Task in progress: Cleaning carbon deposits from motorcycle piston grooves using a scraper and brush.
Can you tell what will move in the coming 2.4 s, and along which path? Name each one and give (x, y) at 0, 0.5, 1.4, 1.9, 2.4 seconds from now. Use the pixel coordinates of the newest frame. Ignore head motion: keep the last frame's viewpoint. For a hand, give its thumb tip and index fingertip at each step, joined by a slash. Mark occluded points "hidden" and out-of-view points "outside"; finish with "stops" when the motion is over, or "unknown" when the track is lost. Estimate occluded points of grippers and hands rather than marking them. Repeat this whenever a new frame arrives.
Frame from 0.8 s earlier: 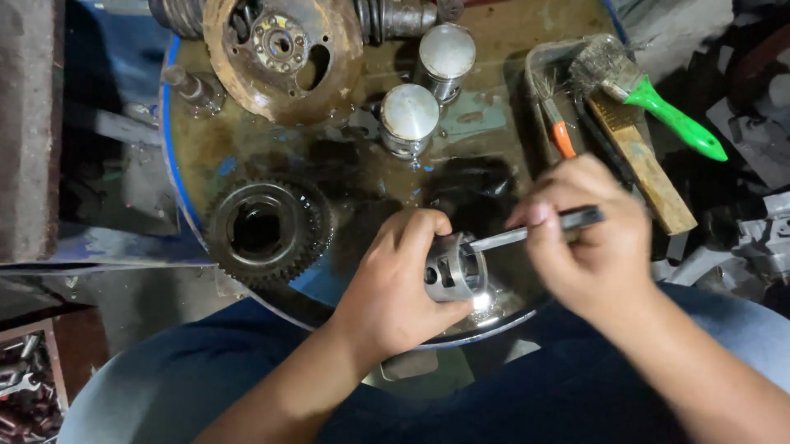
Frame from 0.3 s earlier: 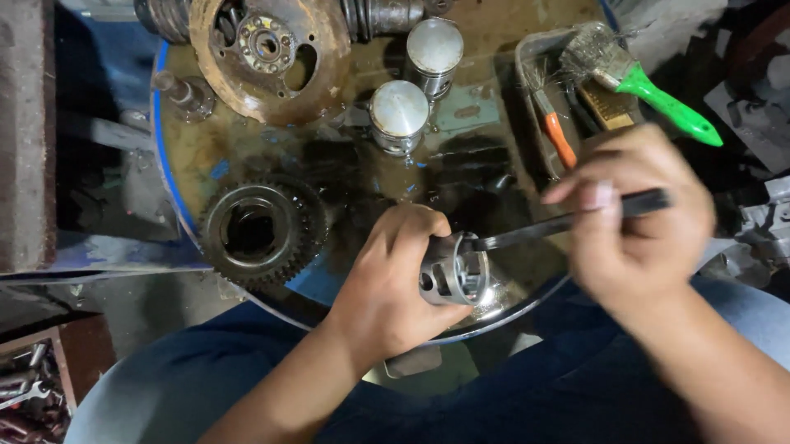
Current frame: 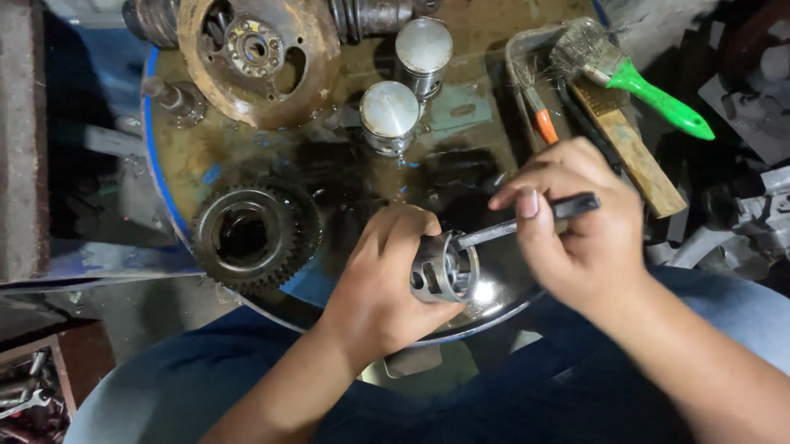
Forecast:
flat metal scraper: (521, 223) (555, 224) (575, 213) (556, 214) (524, 223)
right hand: (535, 187)/(506, 203) (577, 182)/(539, 205) (616, 170)/(560, 177) (582, 172)/(534, 181) (547, 189)/(505, 191)

